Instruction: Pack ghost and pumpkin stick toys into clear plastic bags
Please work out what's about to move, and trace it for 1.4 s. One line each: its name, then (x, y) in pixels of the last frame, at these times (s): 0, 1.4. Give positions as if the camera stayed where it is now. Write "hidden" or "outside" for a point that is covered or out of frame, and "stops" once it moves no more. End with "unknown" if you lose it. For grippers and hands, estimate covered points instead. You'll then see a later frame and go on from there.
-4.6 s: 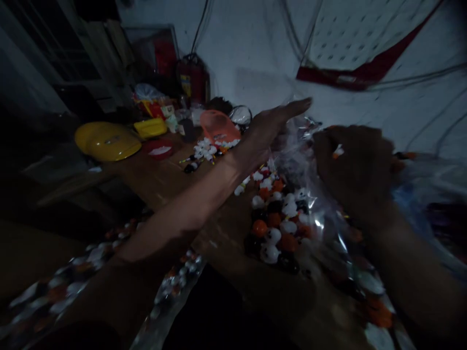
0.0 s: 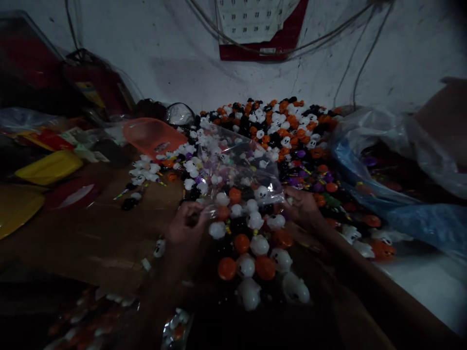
clear plastic bag: (239, 170) (252, 180)

